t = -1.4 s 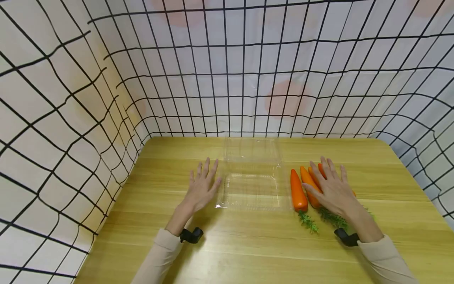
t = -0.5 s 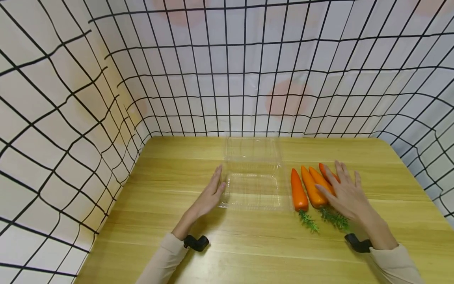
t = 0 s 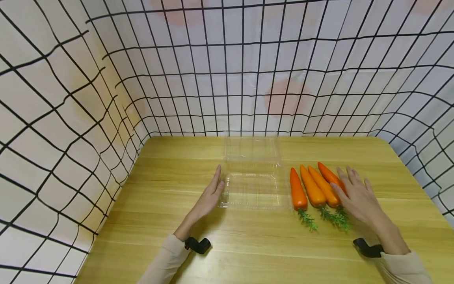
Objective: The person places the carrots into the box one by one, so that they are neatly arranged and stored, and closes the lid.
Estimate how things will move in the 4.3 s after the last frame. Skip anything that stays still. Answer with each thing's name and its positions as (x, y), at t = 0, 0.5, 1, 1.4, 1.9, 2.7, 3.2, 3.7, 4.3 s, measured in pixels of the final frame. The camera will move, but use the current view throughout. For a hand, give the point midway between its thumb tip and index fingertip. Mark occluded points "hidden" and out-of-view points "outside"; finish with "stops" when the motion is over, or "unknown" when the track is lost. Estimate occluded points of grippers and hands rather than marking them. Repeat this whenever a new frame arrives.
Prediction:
dark orange carrot: (333, 178) (333, 178) (334, 179) (334, 179) (321, 166) (271, 165) (258, 170) (254, 173) (249, 176)
right hand: (337, 175) (339, 178) (340, 181) (341, 180) (331, 168) (281, 165) (268, 169) (264, 171) (258, 174)

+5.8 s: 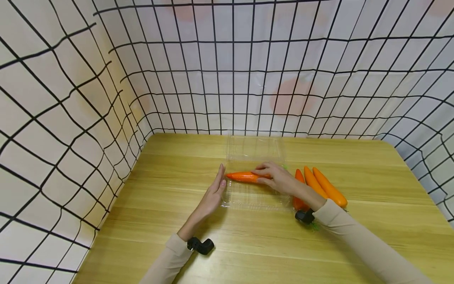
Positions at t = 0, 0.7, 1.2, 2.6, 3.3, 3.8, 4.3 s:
right hand: (257, 175) (268, 171) (281, 169) (318, 175) (329, 181) (332, 187) (332, 187)

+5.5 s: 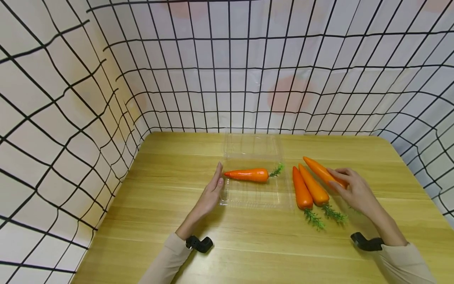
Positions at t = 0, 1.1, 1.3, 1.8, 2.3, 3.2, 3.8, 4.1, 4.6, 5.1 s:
light orange carrot: (323, 174) (293, 163) (288, 164) (271, 167) (261, 175) (254, 184) (249, 183) (247, 182) stops
right hand: (330, 176) (302, 166) (297, 166) (281, 169) (270, 176) (261, 182) (256, 182) (254, 181) stops

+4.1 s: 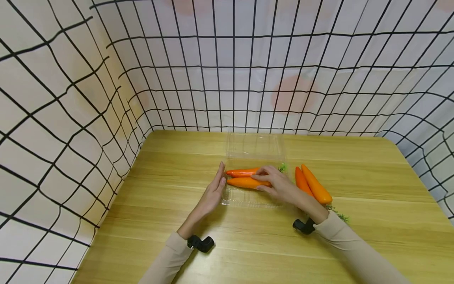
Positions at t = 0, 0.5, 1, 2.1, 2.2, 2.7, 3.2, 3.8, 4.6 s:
right hand: (256, 181) (255, 182) (255, 181) (284, 171) (288, 171) (307, 173) (317, 181) (320, 184) (320, 186)

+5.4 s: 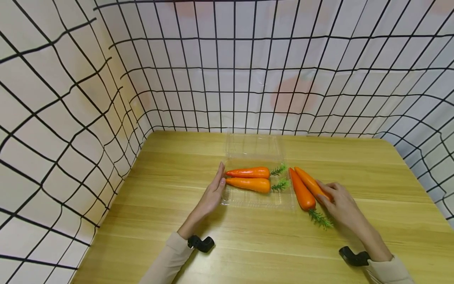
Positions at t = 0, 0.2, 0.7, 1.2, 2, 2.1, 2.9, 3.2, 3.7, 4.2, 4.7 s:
light orange carrot: (312, 184) (314, 183) (311, 175) (299, 171) (280, 172) (277, 172) (259, 182) (256, 185) (252, 189) (250, 191) (249, 193)
right hand: (320, 187) (322, 186) (319, 180) (307, 176) (290, 176) (288, 177) (270, 184) (266, 186) (262, 189) (259, 191) (256, 192)

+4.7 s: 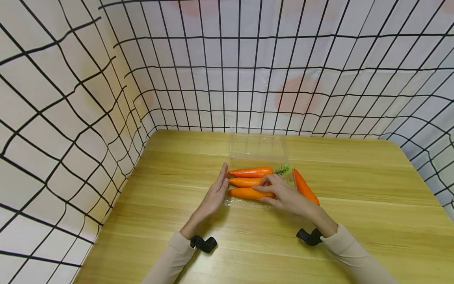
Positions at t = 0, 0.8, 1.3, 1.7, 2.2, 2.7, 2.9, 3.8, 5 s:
right hand: (259, 193) (259, 195) (257, 193) (263, 189) (286, 182) (303, 182) (309, 181) (310, 189) (312, 190)

